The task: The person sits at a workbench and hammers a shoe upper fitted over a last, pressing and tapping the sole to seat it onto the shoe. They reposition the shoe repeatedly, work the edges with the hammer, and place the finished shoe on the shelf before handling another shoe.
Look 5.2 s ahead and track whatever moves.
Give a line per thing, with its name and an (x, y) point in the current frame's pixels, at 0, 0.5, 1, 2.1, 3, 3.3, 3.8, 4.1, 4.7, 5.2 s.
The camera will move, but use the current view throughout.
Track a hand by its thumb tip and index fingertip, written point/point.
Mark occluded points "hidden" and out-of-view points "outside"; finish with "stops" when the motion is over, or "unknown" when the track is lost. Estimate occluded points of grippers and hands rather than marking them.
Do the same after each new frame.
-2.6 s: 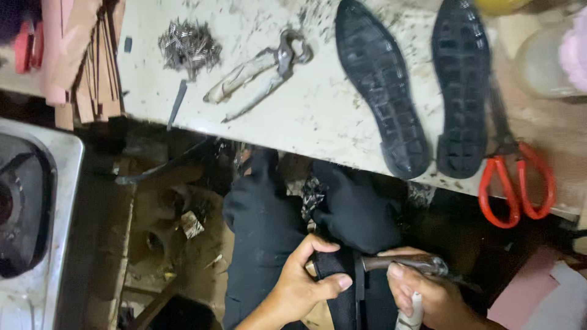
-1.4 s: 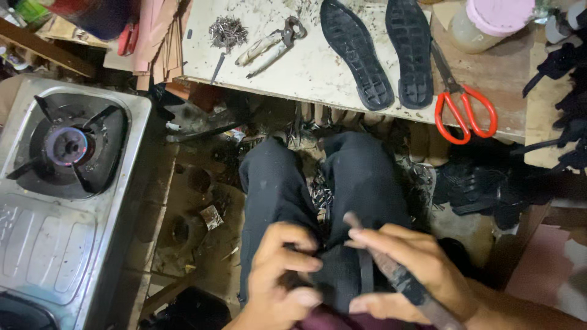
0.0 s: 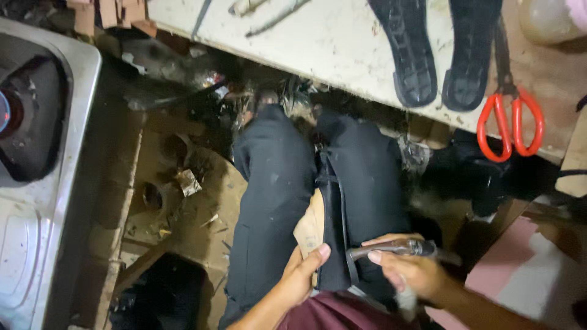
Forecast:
hammer with white-wrapped handle: (405, 268) (388, 245) (402, 240) (384, 206) outside (480, 274) (405, 222) (406, 219) (407, 212) (437, 203)
black soled shoe on wooden last: (328, 234) (330, 231) (340, 250) (325, 183) (348, 187) (351, 191) (336, 192) (333, 181) (332, 184) (335, 186)
left hand: (321, 249)/(330, 234) (323, 250)/(331, 230) (327, 283)/(339, 250) (288, 181)/(285, 158) (315, 188)/(332, 149) (315, 190)/(343, 151) (300, 222)/(283, 154) (299, 209)/(276, 153) (302, 211)/(279, 154) (302, 211)/(281, 156)
right hand: (373, 257)/(361, 252) (362, 227)/(359, 227) (396, 208)/(393, 219) (379, 241)/(388, 215) outside (430, 271)/(451, 237) (387, 239)/(402, 223) outside/(431, 317) (401, 233)/(409, 219) (414, 224)/(422, 219)

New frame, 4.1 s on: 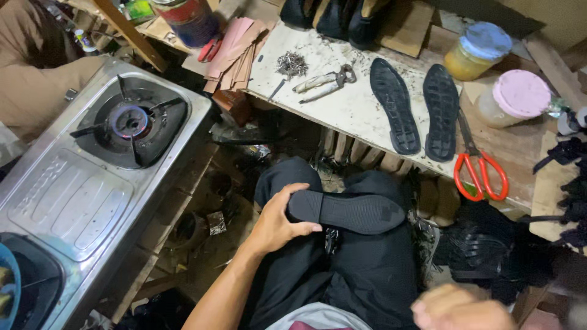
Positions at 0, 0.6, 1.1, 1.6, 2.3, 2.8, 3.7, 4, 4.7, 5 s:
hammer with white-wrapped handle: (404, 254) (404, 245) (433, 250) outside (548, 234) (518, 196) (525, 191) stops
black soled shoe on wooden last: (345, 212) (343, 212) (349, 216) (346, 208) (348, 213) (360, 199) (362, 282) (360, 275) (376, 270) (372, 267)
left hand: (317, 230)/(305, 186) (319, 230)/(307, 187) (319, 230)/(308, 190) (318, 206)/(305, 173) (319, 221)/(298, 175) (360, 213)/(378, 179) (346, 263)/(360, 256) (344, 258)/(357, 250) (330, 226)/(334, 203) (342, 242)/(332, 202)
right hand: (432, 327)/(420, 316) (400, 266)/(408, 258) (415, 271)/(423, 270) outside (508, 253)/(537, 228) (506, 219)/(530, 193) (371, 289)/(371, 286) (376, 288)/(373, 279) (419, 310)/(368, 267) (416, 300)/(368, 270)

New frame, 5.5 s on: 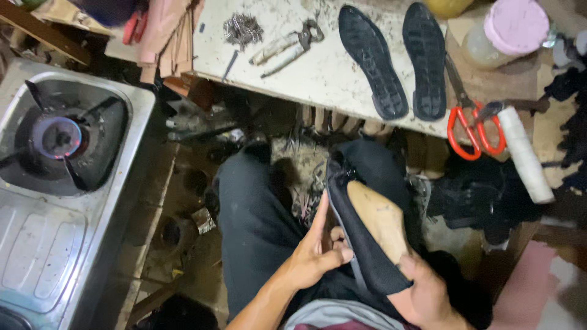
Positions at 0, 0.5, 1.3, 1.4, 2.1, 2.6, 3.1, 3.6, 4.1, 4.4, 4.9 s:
black soled shoe on wooden last: (369, 229) (401, 41) outside stops
black shoe upper on wooden last: outside outside outside outside outside outside outside outside outside (261, 143) (67, 4)
black rubber sole: (373, 62) (373, 62) (373, 62) (373, 62) (377, 90) (379, 85) (380, 81) (358, 68) stops
left hand: (347, 259)/(329, 191) (241, 175)/(236, 157) (253, 161)/(250, 149) (252, 161)/(250, 149) (255, 166)/(254, 156) (253, 168)/(252, 156) (258, 167)/(256, 156) (254, 160)/(253, 150) (263, 151)/(256, 139) (259, 158)/(265, 132) (79, 76)/(47, 54)
right hand: (406, 260)/(373, 230) (404, 63)/(419, 24) outside outside (377, 79)/(377, 49) (382, 77)/(375, 64) (349, 70)/(346, 52) outside outside (313, 190)/(287, 175) (337, 196)/(325, 177)

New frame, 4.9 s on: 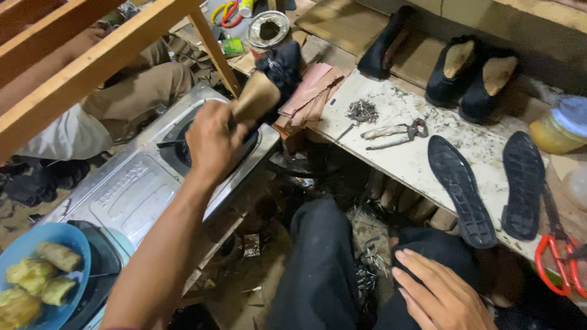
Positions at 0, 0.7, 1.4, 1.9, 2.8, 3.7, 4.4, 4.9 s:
black shoe upper on wooden last: (266, 84) (162, 179) outside outside outside outside outside outside
black rubber sole: (461, 190) (461, 190) (472, 187) outside outside outside outside outside
left hand: (249, 126)/(240, 108) (142, 199)/(125, 192) (369, 320)/(385, 295) (349, 290)/(373, 282) outside/(390, 298) outside outside outside
right hand: (407, 291)/(401, 269) (425, 307)/(419, 281) (467, 201)/(467, 180) outside outside outside outside outside

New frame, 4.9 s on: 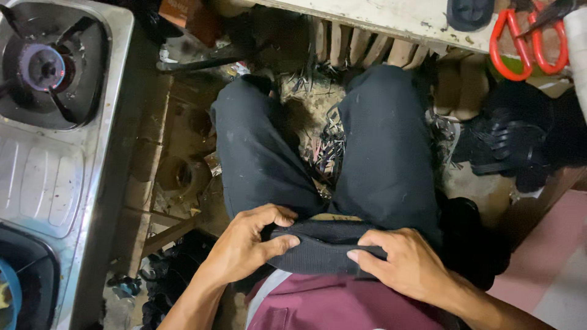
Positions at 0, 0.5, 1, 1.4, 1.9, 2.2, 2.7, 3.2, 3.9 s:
black shoe upper on wooden last: (328, 231) (331, 233) (339, 161) (344, 161) (345, 154) (346, 159) (343, 174) (334, 186) (329, 221)
black rubber sole: (321, 257) (327, 256) (353, 190) (345, 187) (345, 178) (345, 172) (347, 199) (346, 202) (329, 231)
left hand: (296, 241)/(290, 224) (310, 245)/(302, 230) (325, 212)/(309, 183) (333, 168)/(325, 142) (337, 148)/(325, 137) (340, 137)/(319, 119) (345, 170)/(340, 137) (342, 196)/(320, 146) (330, 241)/(319, 216)
right hand: (353, 256)/(359, 250) (349, 247)/(358, 244) (384, 177)/(390, 139) (370, 165)/(371, 144) (360, 161)/(365, 143) (362, 159)/(366, 145) (365, 191)/(373, 169) (359, 220)/(373, 197) (346, 244)/(352, 223)

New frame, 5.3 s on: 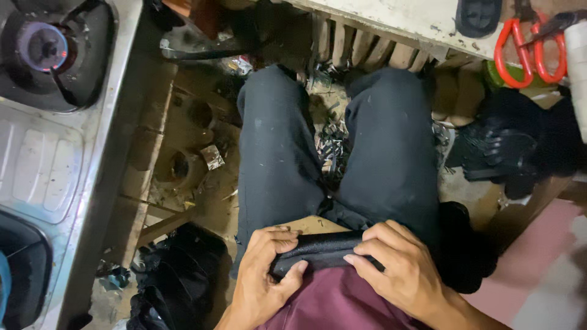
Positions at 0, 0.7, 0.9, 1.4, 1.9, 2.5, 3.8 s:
black shoe upper on wooden last: (321, 243) (355, 245) (355, 250) (356, 258) (352, 264) (330, 211) (342, 226)
black rubber sole: (321, 262) (359, 261) (359, 266) (355, 273) (357, 278) (318, 231) (353, 244)
left hand: (305, 265)/(292, 246) (348, 276)/(350, 226) (350, 279)/(350, 230) (341, 294)/(346, 242) (338, 299)/(347, 246) (292, 242)/(282, 208) (324, 266)/(313, 233)
right hand: (351, 260)/(359, 252) (374, 270)/(381, 239) (364, 275)/(378, 232) (361, 281)/(371, 245) (389, 273)/(385, 248) (369, 242)/(372, 213) (354, 255)/(361, 214)

